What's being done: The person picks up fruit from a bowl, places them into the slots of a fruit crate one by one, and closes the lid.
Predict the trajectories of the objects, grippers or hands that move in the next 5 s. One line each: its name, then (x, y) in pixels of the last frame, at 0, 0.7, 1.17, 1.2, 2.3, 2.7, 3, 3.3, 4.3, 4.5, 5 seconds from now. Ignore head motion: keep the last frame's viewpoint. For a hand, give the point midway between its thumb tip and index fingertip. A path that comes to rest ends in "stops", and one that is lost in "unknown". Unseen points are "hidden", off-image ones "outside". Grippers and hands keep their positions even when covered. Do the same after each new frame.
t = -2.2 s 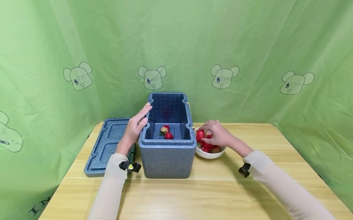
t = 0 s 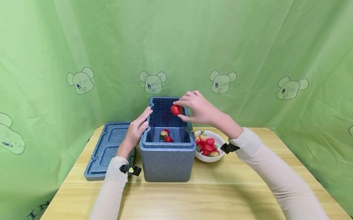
round red strawberry: (176, 110) (171, 117) (172, 119) (172, 119) hidden hidden hidden hidden hidden hidden hidden
right hand: (185, 111) (179, 118) (180, 119) (180, 120) (183, 118) (185, 115) (190, 111) (197, 109) (211, 127) (211, 131) (211, 138)

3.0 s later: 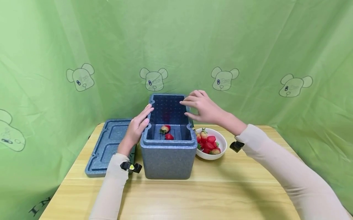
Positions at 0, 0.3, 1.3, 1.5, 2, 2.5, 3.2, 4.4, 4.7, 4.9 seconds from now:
right hand: (191, 108) (199, 107) (212, 125) (212, 129) (212, 136) (212, 137) (212, 137) (213, 138) stops

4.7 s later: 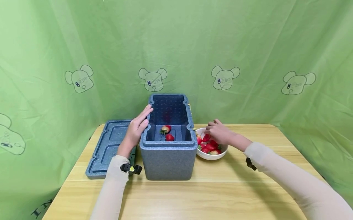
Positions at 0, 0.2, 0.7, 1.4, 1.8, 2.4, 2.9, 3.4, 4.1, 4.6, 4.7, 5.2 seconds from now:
long red strawberry with pale top: (206, 137) (207, 136) (207, 129) (207, 120) (207, 115) (204, 109) (200, 107) (190, 108) (181, 112) (176, 115) (175, 115) (173, 117)
right hand: (215, 136) (216, 135) (215, 129) (217, 121) (217, 117) (214, 111) (210, 109) (200, 109) (192, 113) (187, 114) (185, 115) (184, 116)

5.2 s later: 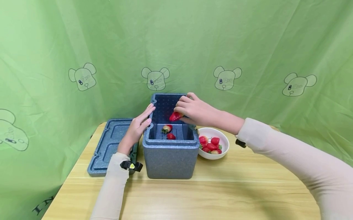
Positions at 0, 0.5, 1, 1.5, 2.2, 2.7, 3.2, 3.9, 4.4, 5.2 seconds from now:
right hand: (186, 116) (185, 118) (185, 116) (190, 113) (208, 107) (217, 119) (218, 135) (218, 144) stops

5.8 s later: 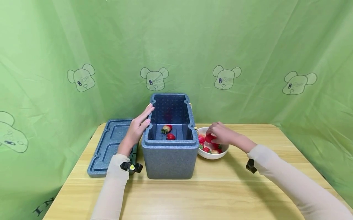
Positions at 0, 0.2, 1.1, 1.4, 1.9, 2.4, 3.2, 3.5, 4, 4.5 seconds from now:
plump red strawberry: (210, 139) (211, 136) (210, 124) (210, 120) (206, 112) (200, 108) (187, 107) (184, 109) (181, 111) (179, 113)
right hand: (217, 138) (218, 136) (218, 124) (218, 120) (215, 113) (208, 108) (195, 107) (192, 109) (190, 112) (187, 114)

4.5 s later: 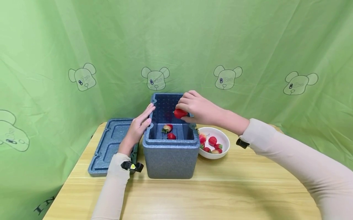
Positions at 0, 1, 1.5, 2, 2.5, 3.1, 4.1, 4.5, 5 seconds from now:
plump red strawberry: (180, 113) (177, 116) (168, 127) (159, 138) stops
right hand: (188, 114) (185, 116) (185, 116) (187, 115) (196, 112) (213, 114) (221, 133) (220, 137) (219, 139)

